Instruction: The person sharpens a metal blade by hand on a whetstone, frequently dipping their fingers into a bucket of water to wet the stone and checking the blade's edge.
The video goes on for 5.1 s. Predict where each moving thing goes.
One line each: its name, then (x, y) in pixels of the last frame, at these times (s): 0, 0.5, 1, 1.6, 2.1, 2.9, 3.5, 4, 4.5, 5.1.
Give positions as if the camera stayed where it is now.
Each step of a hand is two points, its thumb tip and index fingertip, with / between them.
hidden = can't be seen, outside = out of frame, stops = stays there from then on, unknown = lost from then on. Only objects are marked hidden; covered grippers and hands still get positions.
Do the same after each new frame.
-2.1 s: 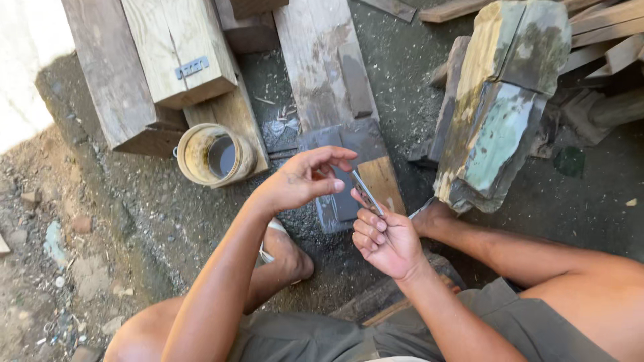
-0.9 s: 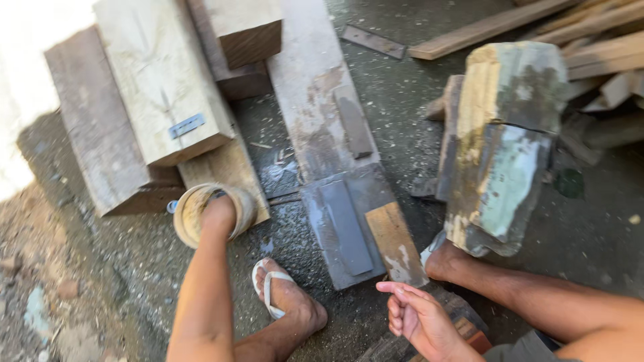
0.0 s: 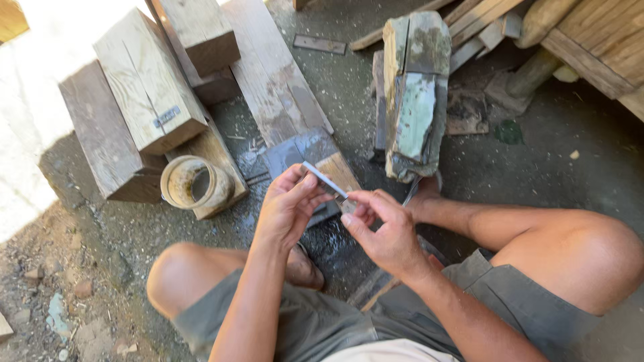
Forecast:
slotted metal planer blade: (327, 184) (375, 180) (395, 168) (402, 167) (408, 144) (404, 140) (420, 156) (412, 154) (404, 152) (403, 124)
left hand: (304, 179)/(306, 176) (370, 182)/(375, 167) (401, 156)/(397, 156) (391, 147)/(402, 161) (398, 139)/(406, 137) (408, 139)/(414, 133) (426, 151)/(433, 141) (431, 147)/(441, 137) (406, 144)/(411, 140) (401, 119)/(405, 118)
right hand: (349, 222)/(351, 201) (389, 196)/(392, 193) (407, 186)/(408, 182) (417, 179)/(417, 160) (408, 158)/(409, 154) (400, 150)/(411, 135) (407, 149)/(414, 135) (396, 138)/(401, 126) (396, 144)/(400, 133) (402, 142)/(405, 127)

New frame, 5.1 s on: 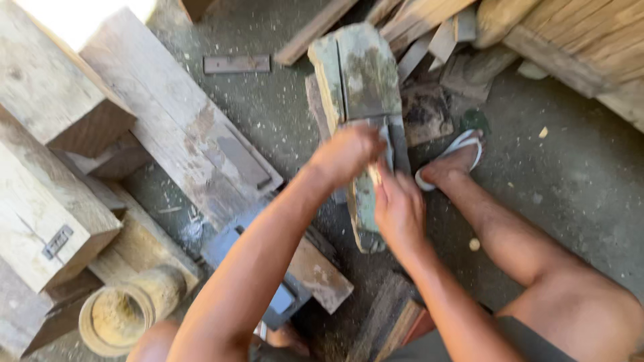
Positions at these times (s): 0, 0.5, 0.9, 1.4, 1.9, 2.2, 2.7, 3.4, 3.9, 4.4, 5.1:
slotted metal planer blade: (375, 173) (378, 204) (380, 194) (375, 216) (383, 212) (381, 190) (381, 213) (383, 154) (373, 153) (372, 178) (382, 202)
left hand: (371, 164)/(376, 161) (373, 181)/(377, 179) (378, 184)/(380, 180) (373, 195)/(374, 192) (376, 190)/(378, 186) (378, 178)/(381, 176) (373, 192)/(377, 188) (380, 165)/(380, 162) (372, 157)/(377, 155) (370, 176)/(374, 175) (378, 186)/(383, 184)
right hand: (381, 200)/(381, 180) (381, 202)/(380, 173) (385, 210)/(388, 186) (380, 219)/(382, 194) (382, 211)/(384, 187) (385, 203)/(386, 174) (382, 214)/(385, 191) (385, 188)/(388, 164) (382, 177)/(385, 153) (382, 195)/(383, 169) (388, 208)/(390, 180)

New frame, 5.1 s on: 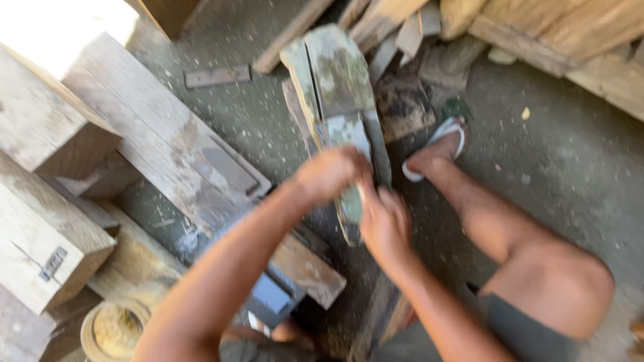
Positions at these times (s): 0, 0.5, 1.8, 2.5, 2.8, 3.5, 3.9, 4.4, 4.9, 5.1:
slotted metal planer blade: (360, 188) (349, 155) (367, 201) (354, 146) (355, 182) (358, 177) (351, 156) (361, 173) (372, 209) (353, 160)
left hand: (357, 171)/(362, 170) (354, 151)/(356, 149) (356, 168)/(360, 166) (352, 152)/(353, 150) (352, 170)/(358, 170) (357, 170)/(356, 165) (356, 146)/(358, 143) (358, 166)/(363, 160) (361, 184)/(366, 178) (354, 155)/(358, 154)
right hand: (366, 193)/(364, 165) (361, 178)/(360, 154) (367, 190)/(366, 167) (361, 176)/(361, 150) (364, 196)/(364, 170) (364, 193)/(365, 170) (363, 175)/(360, 152) (366, 186)/(366, 161) (371, 208)/(371, 182) (360, 181)/(360, 158)

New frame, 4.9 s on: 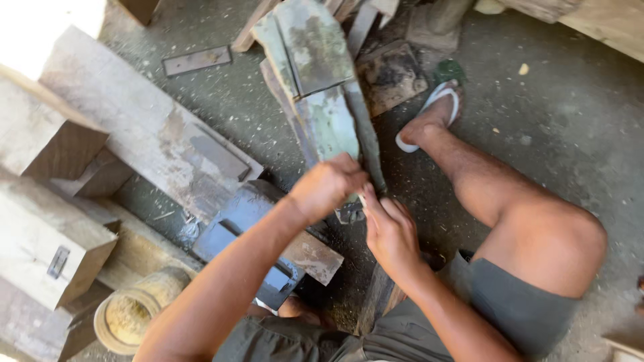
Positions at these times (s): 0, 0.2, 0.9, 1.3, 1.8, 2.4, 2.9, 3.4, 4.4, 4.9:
slotted metal planer blade: (362, 198) (341, 150) (355, 181) (329, 133) (343, 141) (359, 196) (355, 186) (356, 185) (335, 256) (307, 270)
left hand: (350, 174)/(354, 168) (341, 145)/(344, 144) (350, 165)/(351, 158) (334, 128)/(335, 128) (346, 141)/(350, 138) (346, 175)/(352, 171) (341, 159)/(345, 154) (341, 161)/(350, 153) (321, 253)/(322, 240) (294, 272)/(298, 259)
right hand: (362, 197)/(359, 170) (351, 171)/(348, 148) (360, 196)/(358, 172) (344, 149)/(339, 126) (352, 162)/(350, 136) (358, 196)/(353, 170) (353, 177)/(349, 153) (360, 184)/(354, 158) (353, 259)/(334, 259) (326, 274)/(303, 275)

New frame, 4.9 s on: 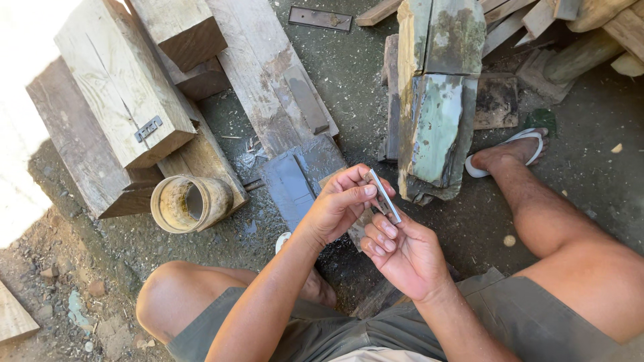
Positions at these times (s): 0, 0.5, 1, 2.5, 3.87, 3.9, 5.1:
slotted metal planer blade: (383, 197) (390, 217) (403, 225) (417, 244) (436, 150) (435, 149) (442, 131)
left hand: (374, 192)/(380, 184) (384, 200)/(392, 187) (402, 206)/(409, 200) (412, 246)/(413, 237) (372, 254)/(373, 250) (369, 253)/(370, 250) (384, 250)/(392, 242)
right hand: (398, 209)/(376, 202) (405, 225)/(387, 215) (414, 228)/(408, 230) (432, 239)/(416, 234) (436, 158)/(440, 138) stops

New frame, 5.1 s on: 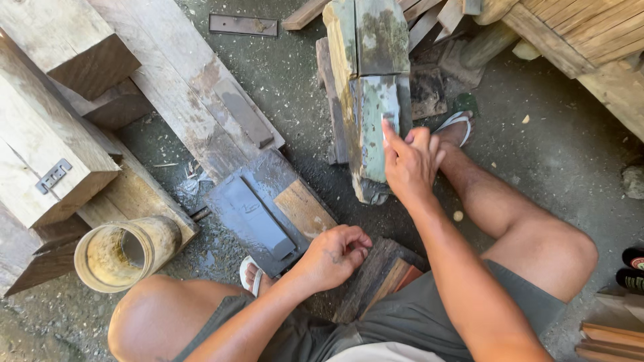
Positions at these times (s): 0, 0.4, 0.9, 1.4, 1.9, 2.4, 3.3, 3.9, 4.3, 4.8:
slotted metal planer blade: (388, 135) (388, 135) (389, 140) (390, 180) (385, 175) (389, 152) (391, 185) (398, 206) (397, 225) (402, 220)
left hand: (359, 260)/(364, 250) (361, 258)/(365, 250) (363, 264)/(370, 256) (366, 263)/(374, 253) (365, 257)/(374, 248) (357, 269)/(363, 261) (362, 256)/(366, 246) (375, 225)/(370, 209) (381, 220)/(378, 226) (383, 232)/(376, 231)
right hand: (387, 163)/(385, 145) (387, 158)/(383, 140) (389, 166)/(383, 146) (387, 179)/(385, 158) (380, 171)/(379, 152) (389, 161)/(388, 141) (381, 210)/(387, 168) (418, 197)/(396, 202) (408, 222)/(391, 222) (412, 220)/(402, 218)

